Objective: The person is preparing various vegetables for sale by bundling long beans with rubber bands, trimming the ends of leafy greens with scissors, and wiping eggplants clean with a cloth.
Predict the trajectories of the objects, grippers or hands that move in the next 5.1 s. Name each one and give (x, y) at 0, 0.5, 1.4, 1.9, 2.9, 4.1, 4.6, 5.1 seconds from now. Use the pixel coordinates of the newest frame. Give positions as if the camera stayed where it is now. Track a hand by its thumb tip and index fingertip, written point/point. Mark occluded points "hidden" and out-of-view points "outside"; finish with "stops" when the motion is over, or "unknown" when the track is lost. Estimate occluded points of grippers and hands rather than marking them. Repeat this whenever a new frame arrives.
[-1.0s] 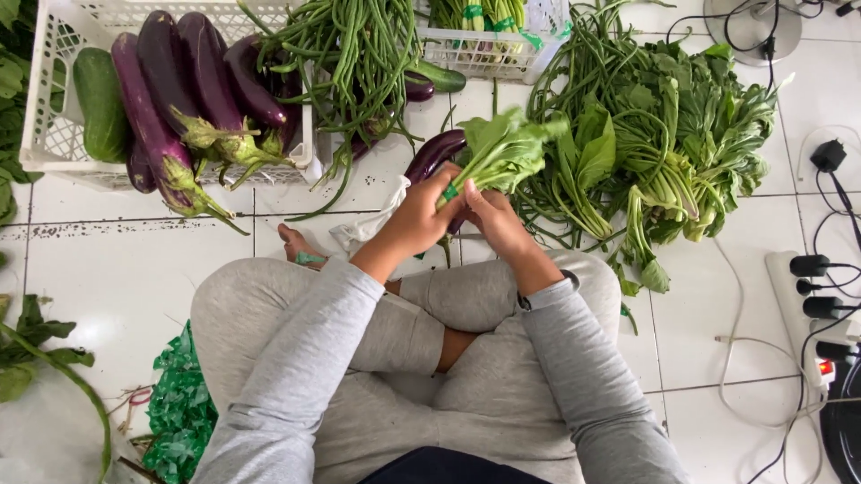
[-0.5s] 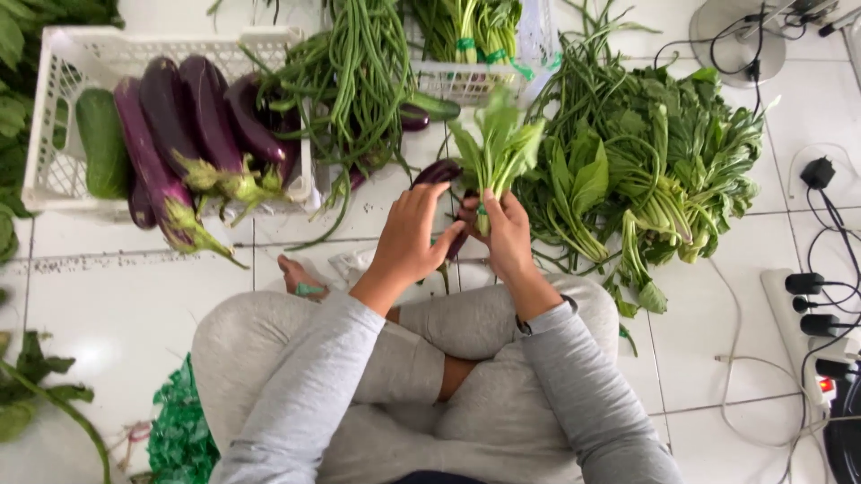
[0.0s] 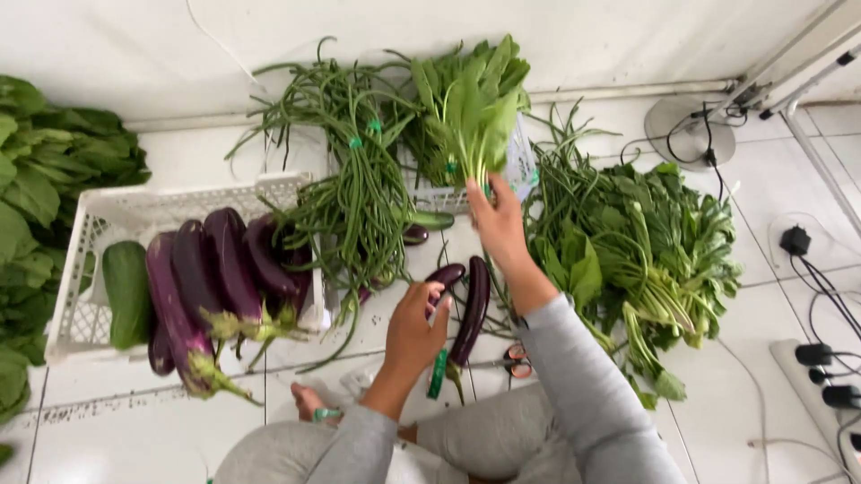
tied bunch of leafy greens: (478, 128) (451, 131) stops
white cloth: hidden hidden (431, 333) (418, 328) (406, 337) (416, 345) (428, 342) (416, 322)
green tape roll: (437, 374) (437, 374) (437, 374) (447, 349) (523, 307) (495, 331) (508, 335) (521, 339)
green cucumber: (425, 219) (425, 219) (425, 219) (425, 219) (425, 219) (425, 219) (424, 227) (442, 243)
left hand: (450, 304)/(444, 290) (447, 294)/(445, 287) (447, 334)/(440, 313) (452, 366)/(436, 332) (411, 352)/(399, 329) (423, 336)/(416, 340) (431, 328)/(426, 334) (423, 311)/(425, 320)
right hand: (471, 181)/(467, 183) (463, 179)/(472, 165) (534, 354)/(531, 339) (513, 369)/(508, 359) (522, 339)/(525, 327) (487, 330)/(495, 319) (437, 254)/(437, 221) (449, 262)/(460, 244)

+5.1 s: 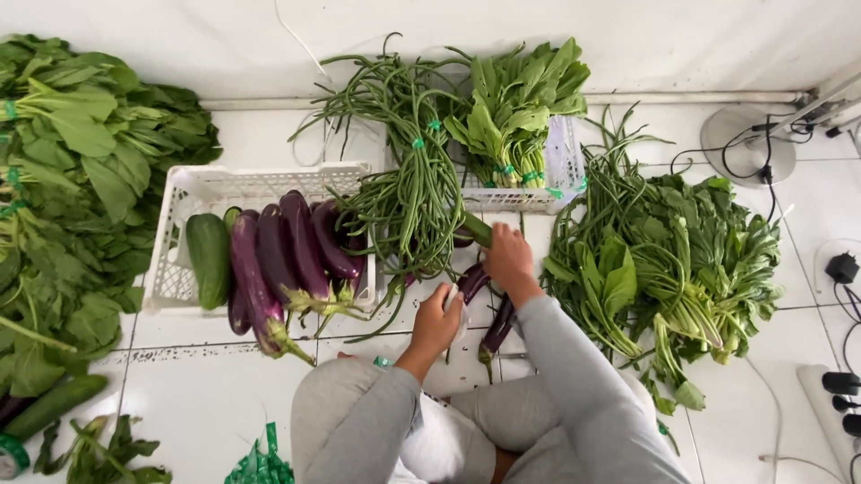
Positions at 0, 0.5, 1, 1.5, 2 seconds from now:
white cloth: (453, 301) (474, 348) (500, 407) (464, 452) (527, 377)
green cucumber: (480, 233) (492, 336) (474, 424) (443, 384) (483, 417)
left hand: (459, 293)/(459, 301) (511, 349)/(469, 301) (499, 423)/(483, 369) (404, 362)/(433, 343) (479, 390)/(482, 337)
right hand: (484, 251)/(495, 236) (492, 368)/(508, 343) (502, 394)/(493, 388) outside/(473, 453) (544, 385)/(535, 343)

